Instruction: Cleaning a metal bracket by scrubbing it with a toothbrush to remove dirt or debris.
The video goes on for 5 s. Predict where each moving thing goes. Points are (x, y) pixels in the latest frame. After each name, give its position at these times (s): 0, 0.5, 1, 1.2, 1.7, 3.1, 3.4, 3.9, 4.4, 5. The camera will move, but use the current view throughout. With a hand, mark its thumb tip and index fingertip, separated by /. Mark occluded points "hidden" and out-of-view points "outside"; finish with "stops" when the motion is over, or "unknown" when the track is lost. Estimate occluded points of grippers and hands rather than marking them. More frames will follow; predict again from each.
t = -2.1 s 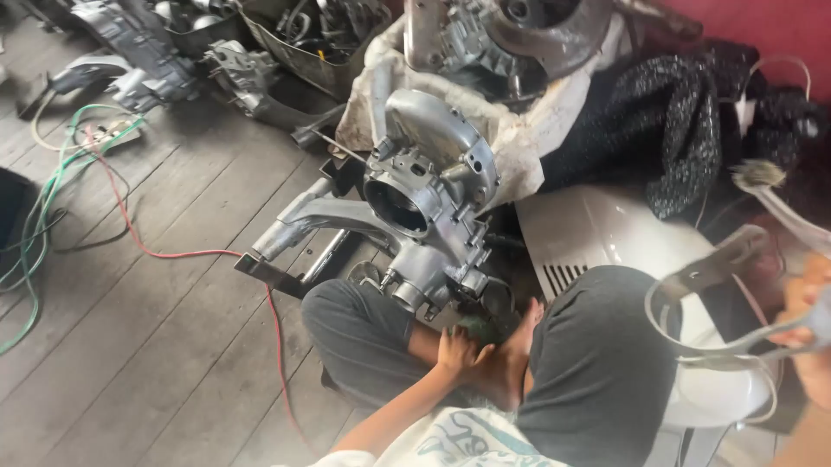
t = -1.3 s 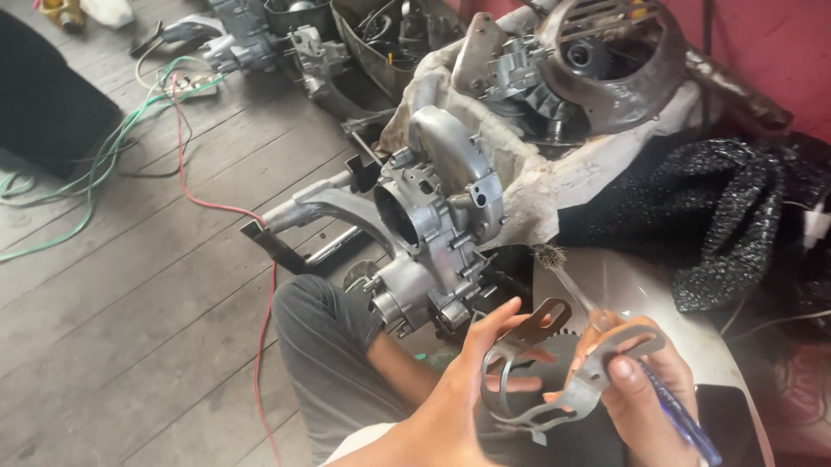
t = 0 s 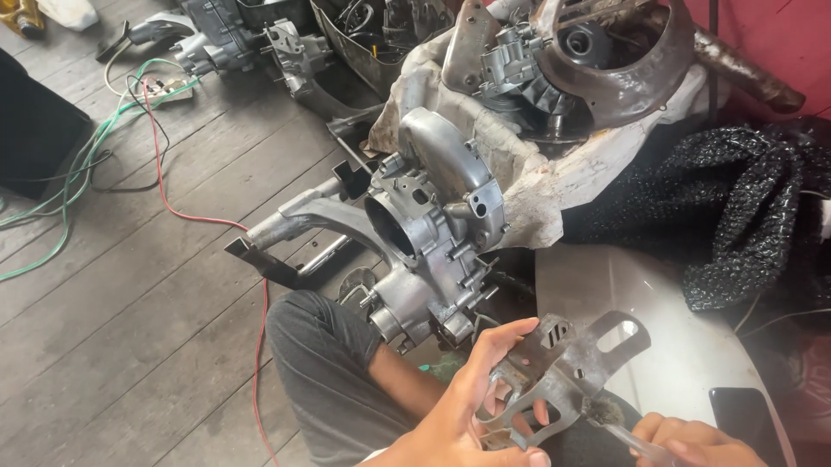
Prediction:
slotted metal bracket: (558, 383) (552, 377) (541, 398) (537, 388) (546, 368) (542, 369) (546, 377) (540, 381) (541, 369) (548, 368)
blue-handled toothbrush: (645, 448) (584, 455) (593, 451) (597, 449) (605, 446) (610, 437) (615, 430) (547, 434) (648, 430) (661, 416)
left hand: (541, 453)/(536, 325) (536, 445)/(525, 314) (533, 441)/(522, 345) (523, 421)/(518, 342) (533, 414)/(516, 334) (512, 395)/(518, 321) (508, 399)/(521, 332) (508, 408)/(520, 338) (509, 396)/(519, 321) (517, 395)/(524, 321)
right hand: outside/(683, 442) outside/(645, 466) outside (651, 465)/outside (632, 460)/(612, 440) (650, 453)/(642, 435) (658, 447)/(648, 431) (642, 459)/(632, 462) (662, 450)/(647, 440) (677, 437)/(658, 421)

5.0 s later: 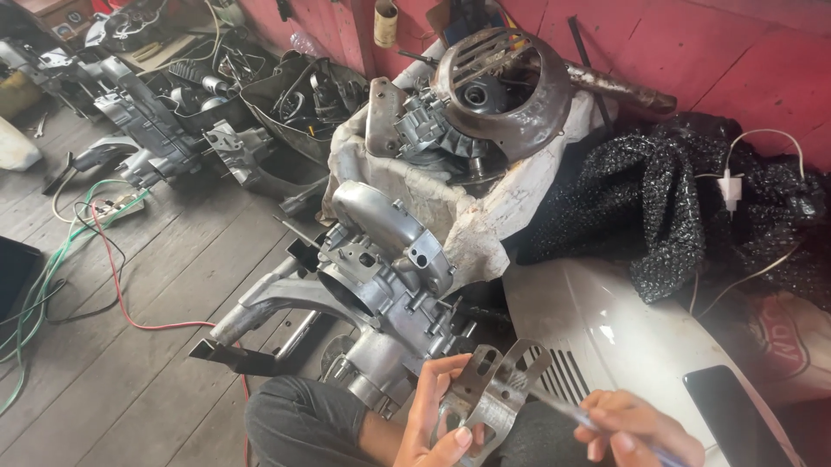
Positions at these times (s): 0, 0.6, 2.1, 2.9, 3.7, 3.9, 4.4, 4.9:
slotted metal bracket: (493, 400) (487, 398) (484, 403) (486, 403) (481, 389) stops
blue-handled toothbrush: (595, 424) (582, 428) (578, 430) (574, 428) (578, 443) (579, 455) (577, 466) (582, 442)
left hand: (466, 433)/(469, 358) (457, 434)/(463, 361) (456, 438)/(462, 367) (457, 435)/(464, 367) (452, 419)/(456, 353) (453, 416)/(458, 351) stops
right hand: (611, 442)/(592, 430) (604, 443)/(608, 444) (595, 443)/(580, 436) (593, 441)/(573, 430) (586, 451)/(566, 437) (588, 455)/(565, 440) (583, 466)/(565, 453) (589, 445)/(570, 433)

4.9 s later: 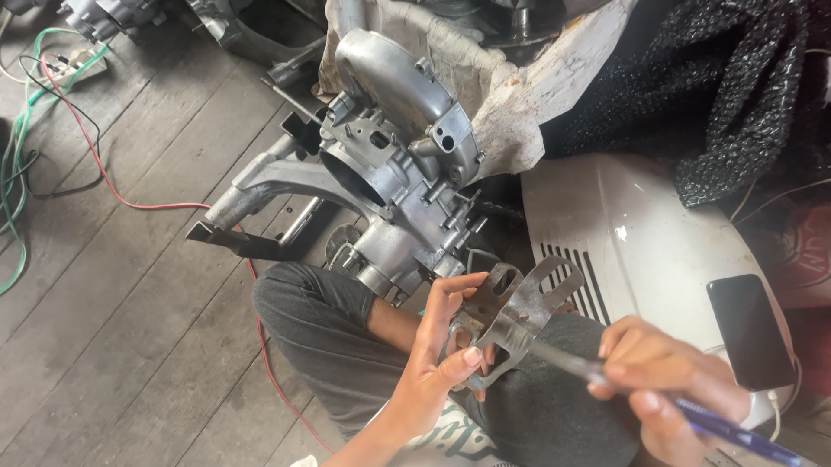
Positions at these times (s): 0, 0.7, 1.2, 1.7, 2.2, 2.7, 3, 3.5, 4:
slotted metal bracket: (513, 320) (514, 324) (518, 332) (513, 340) (515, 354) (515, 343) (511, 337) stops
blue-handled toothbrush: (630, 387) (640, 364) (615, 393) (623, 381) (622, 384) (593, 408) (600, 389) (628, 354) (603, 393)
left hand: (481, 354)/(482, 276) (480, 360)/(485, 284) (481, 365)/(486, 290) (464, 361)/(483, 291) (506, 416)/(502, 303) (503, 403)/(495, 300) (494, 398)/(492, 299) (492, 391)/(490, 297) (491, 391)/(487, 294)
right hand: (638, 390)/(616, 377) (648, 370)/(623, 354) (631, 391)/(616, 383) (636, 393)/(617, 380) (645, 399)/(628, 381) (615, 418)/(606, 402) (627, 398)/(610, 385) (637, 374)/(618, 361) (622, 393)/(603, 382)

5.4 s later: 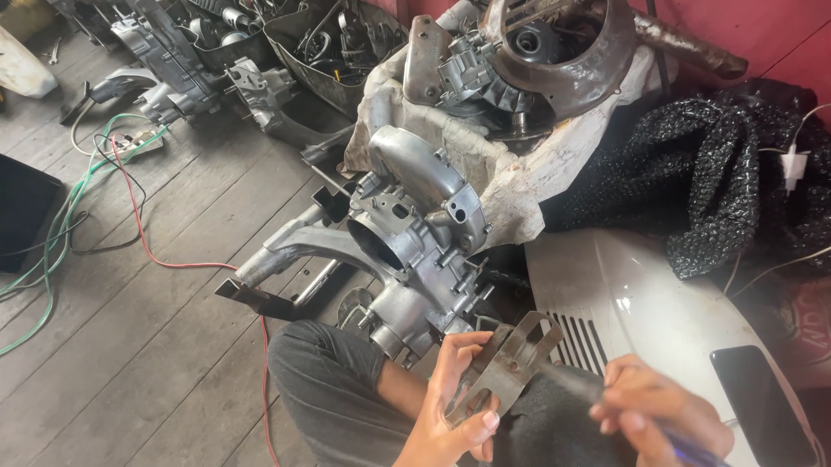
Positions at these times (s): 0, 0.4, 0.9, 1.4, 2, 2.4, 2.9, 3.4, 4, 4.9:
blue-handled toothbrush: (617, 402) (599, 439) (604, 425) (633, 403) (620, 408) (601, 437) (603, 436) (621, 410) (609, 420) (592, 434)
right hand: (624, 419)/(609, 411) (609, 436)/(594, 431) (608, 431)/(591, 426) (635, 417)/(610, 401) (616, 423)/(594, 411) (610, 431)/(589, 428) (608, 435)/(589, 424) (618, 421)/(596, 412) (610, 427)/(590, 418) (617, 422)/(589, 417)

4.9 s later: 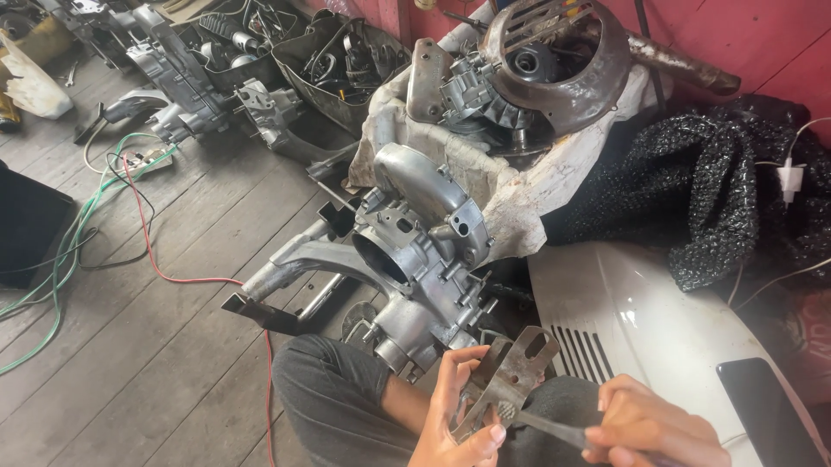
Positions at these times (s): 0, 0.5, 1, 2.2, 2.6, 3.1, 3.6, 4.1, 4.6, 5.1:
blue-handled toothbrush: (595, 442) (593, 453) (597, 454) (627, 431) (627, 431) (624, 448) (625, 445) (617, 436) (633, 422) outside
left hand: (498, 431)/(489, 351) (496, 427)/(485, 349) (498, 426)/(485, 346) (499, 433)/(476, 338) (498, 436)/(473, 335) (505, 440)/(481, 337) (505, 434)/(483, 339) (509, 432)/(489, 336) (504, 436)/(485, 338) (500, 445)/(492, 333)
right hand: (619, 430)/(591, 426) (613, 446)/(591, 440) (602, 455)/(587, 445) (625, 446)/(607, 432) (625, 442)/(610, 427) (622, 456)/(607, 441) (622, 447)/(602, 434) (620, 445)/(591, 425) (625, 444)/(614, 430) outside/(641, 465)

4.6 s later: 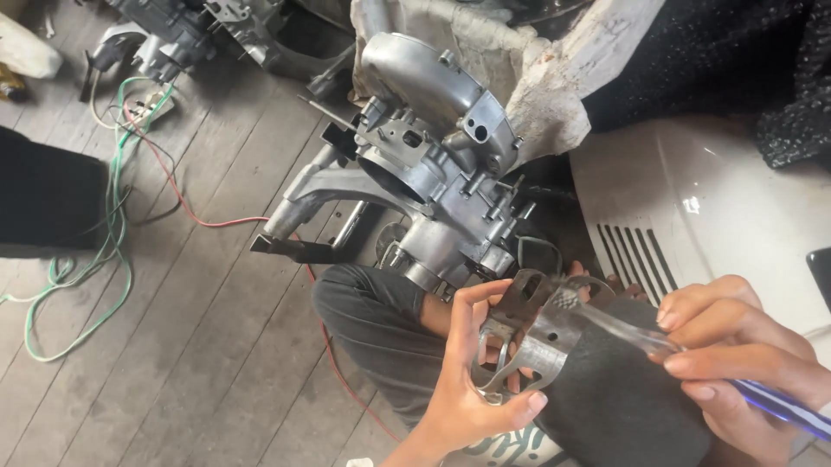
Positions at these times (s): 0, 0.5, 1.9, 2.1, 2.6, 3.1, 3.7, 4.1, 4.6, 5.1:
slotted metal bracket: (535, 337) (524, 344) (534, 349) (526, 355) (519, 360) (527, 369) (533, 349) (536, 345) (533, 345) (536, 352)
blue-handled toothbrush: (695, 363) (695, 422) (703, 394) (662, 432) (680, 418) (752, 413) (701, 447) (699, 435) (699, 414) (700, 413)
left hand: (536, 398)/(506, 283) (530, 413)/(513, 279) (534, 408)/(509, 287) (532, 408)/(506, 288) (518, 414)/(499, 298) (512, 424)/(510, 305) (525, 406)/(518, 291) (527, 401)/(515, 288) (528, 402)/(513, 291) (530, 411)/(522, 291)
right hand: (684, 389)/(670, 373) (784, 423)/(706, 415) (749, 412)/(731, 392) (750, 413)/(728, 389) (714, 429)/(701, 411) (801, 431)/(780, 410) (732, 452)/(725, 438) (731, 447)/(717, 428) (746, 424)/(728, 408) (749, 427)/(727, 409)

